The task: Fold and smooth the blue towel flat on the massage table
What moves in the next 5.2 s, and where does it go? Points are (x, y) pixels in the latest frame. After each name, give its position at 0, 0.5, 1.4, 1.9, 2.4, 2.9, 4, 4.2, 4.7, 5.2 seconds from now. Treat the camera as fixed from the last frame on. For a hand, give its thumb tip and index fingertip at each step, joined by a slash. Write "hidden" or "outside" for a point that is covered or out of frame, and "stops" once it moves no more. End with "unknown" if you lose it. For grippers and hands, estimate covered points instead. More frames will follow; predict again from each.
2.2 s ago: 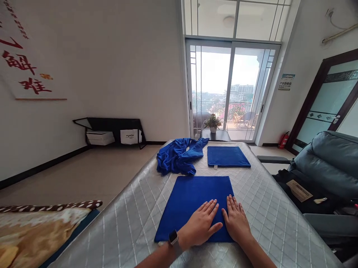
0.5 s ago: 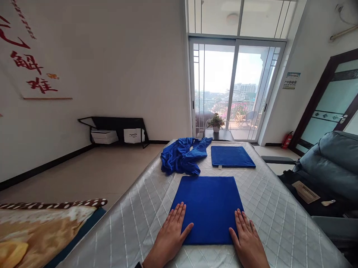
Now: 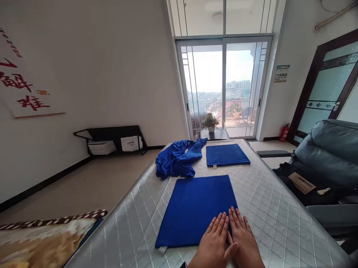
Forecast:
left hand: (231, 247)/(227, 218) (193, 244)/(191, 221) (170, 241)/(167, 228) (176, 238)/(171, 222) (224, 213)/(222, 197) (180, 208)/(180, 195) (208, 205)/(209, 194) (206, 204)/(207, 194) (205, 203)/(205, 199) (203, 202)/(204, 191)
right hand: (225, 230)/(226, 214) (223, 228)/(228, 211) (227, 223)/(230, 207) (220, 202)/(223, 191) (223, 204)/(221, 194) (221, 202)/(223, 191) (170, 236)/(169, 233) (170, 235)/(171, 230) (168, 233)/(170, 229) (218, 193)/(220, 184)

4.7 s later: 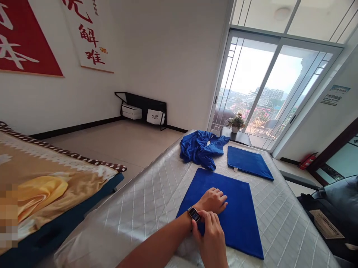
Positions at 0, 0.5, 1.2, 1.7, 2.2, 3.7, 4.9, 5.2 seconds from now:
left hand: (227, 205)/(227, 200) (225, 203)/(226, 192) (235, 210)/(233, 196) (231, 200)/(228, 188) (210, 186)/(206, 176) (206, 185)/(202, 174) (208, 179)/(207, 172) (208, 179)/(205, 171)
right hand: (197, 221)/(197, 217) (240, 200)/(242, 192) (241, 202)/(244, 193) (241, 202)/(244, 192) (241, 202)/(244, 193) (242, 191)/(245, 184) stops

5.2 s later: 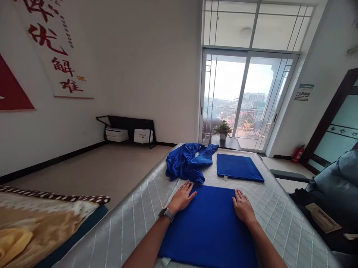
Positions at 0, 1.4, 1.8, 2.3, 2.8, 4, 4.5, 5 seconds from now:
left hand: (196, 193)/(193, 184) (216, 202)/(214, 191) (234, 200)/(231, 191) (200, 196)/(195, 187) (198, 195)/(192, 186) (222, 212)/(219, 198) (212, 217)/(209, 201) (191, 214)/(186, 199)
right hand: (234, 199)/(236, 190) (230, 199)/(234, 191) (233, 201)/(233, 192) (231, 200)/(234, 191) (231, 199)/(234, 191) (233, 213)/(236, 202) stops

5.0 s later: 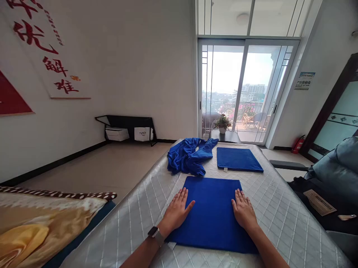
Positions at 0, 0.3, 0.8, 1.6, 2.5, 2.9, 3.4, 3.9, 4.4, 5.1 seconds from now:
left hand: (193, 204)/(189, 190) (193, 204)/(189, 191) (193, 204)/(189, 191) (244, 226)/(241, 206) (189, 220)/(183, 202) (190, 220)/(183, 202) (228, 243)/(226, 217) (219, 236)/(218, 212) (184, 232)/(183, 210) (184, 230)/(182, 209)
right hand: (234, 202)/(236, 192) (234, 202)/(235, 191) (233, 219)/(237, 205) (237, 222)/(235, 207) (234, 219)/(237, 205) (235, 234)/(239, 216) (234, 239)/(239, 220) stops

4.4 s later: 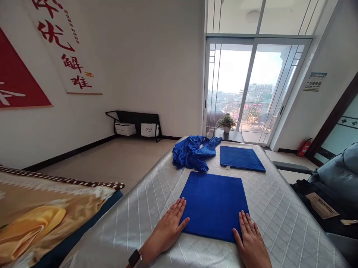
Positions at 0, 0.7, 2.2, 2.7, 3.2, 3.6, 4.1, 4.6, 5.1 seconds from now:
left hand: (186, 221)/(186, 202) (187, 220)/(185, 201) (238, 205)/(236, 191) (200, 189)/(196, 179) (199, 188)/(194, 179) (199, 189)/(194, 179) (198, 189)/(194, 179) (217, 192)/(214, 181) (227, 187)/(223, 179)
right hand: (234, 231)/(239, 215) (234, 231)/(239, 215) (234, 198)/(234, 189) (233, 196)/(236, 188) (232, 191)/(236, 184) (232, 185)/(236, 179) stops

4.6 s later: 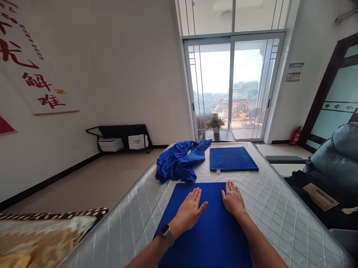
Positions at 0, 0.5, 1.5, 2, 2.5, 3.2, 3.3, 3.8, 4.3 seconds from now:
left hand: (205, 204)/(202, 190) (217, 196)/(213, 186) (187, 193)/(182, 184) (187, 193)/(182, 185) (186, 193)/(181, 184) (220, 211)/(217, 195) (210, 209)/(208, 194) (181, 210)/(179, 196) unknown
right hand: (223, 191)/(227, 183) (223, 192)/(227, 183) (223, 192)/(227, 183) (222, 201)/(227, 190) stops

